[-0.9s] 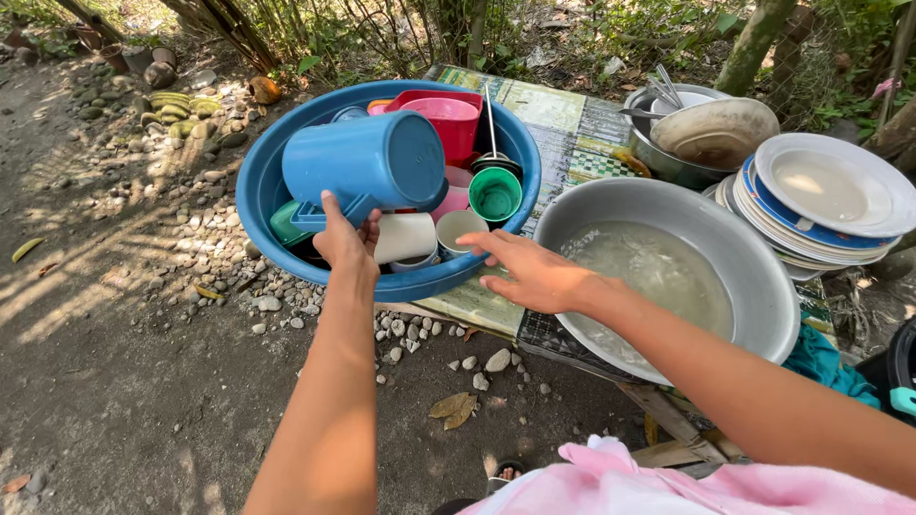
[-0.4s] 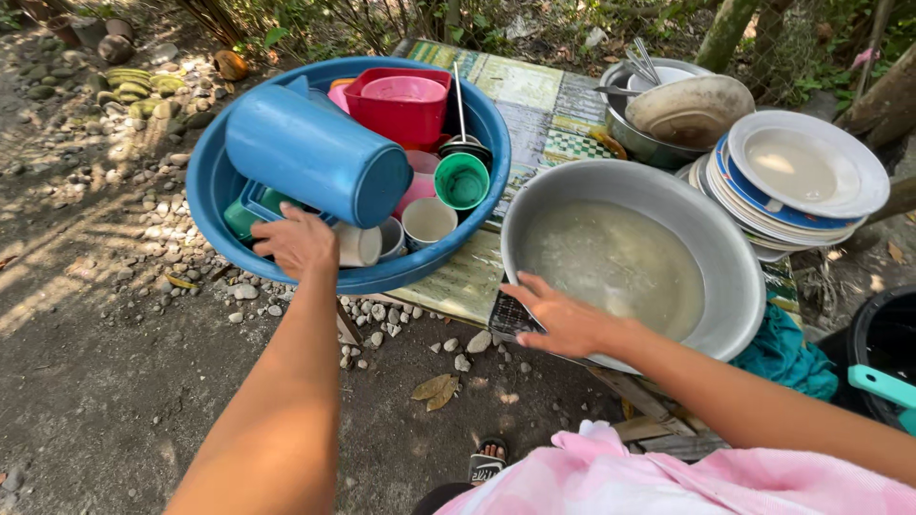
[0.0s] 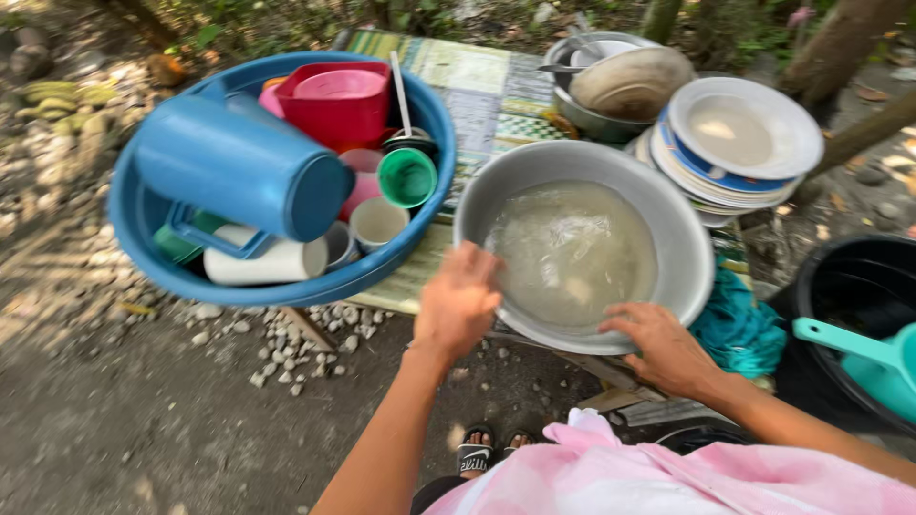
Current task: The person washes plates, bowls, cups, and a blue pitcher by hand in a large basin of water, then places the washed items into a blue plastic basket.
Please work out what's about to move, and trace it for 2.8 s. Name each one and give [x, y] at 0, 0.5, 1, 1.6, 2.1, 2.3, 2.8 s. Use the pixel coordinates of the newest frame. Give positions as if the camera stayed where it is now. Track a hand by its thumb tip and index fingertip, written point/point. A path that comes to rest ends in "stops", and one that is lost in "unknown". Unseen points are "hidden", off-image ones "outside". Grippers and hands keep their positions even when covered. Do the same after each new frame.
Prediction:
large silver metal basin: [582, 243] [572, 255] [561, 175] [549, 124] [569, 159] [587, 140] [459, 92]
left hand: [490, 292]/[488, 261] [565, 367]/[552, 351] [530, 215]/[527, 217] [536, 150]/[524, 162] [563, 196]/[560, 201] [530, 141]/[524, 146] [405, 124]/[426, 126]
right hand: [625, 357]/[597, 324] [637, 339]/[634, 338] [605, 200]/[609, 199] [561, 180]/[604, 161] [563, 228]/[592, 221] [534, 224]/[611, 171] [474, 187]/[502, 98]

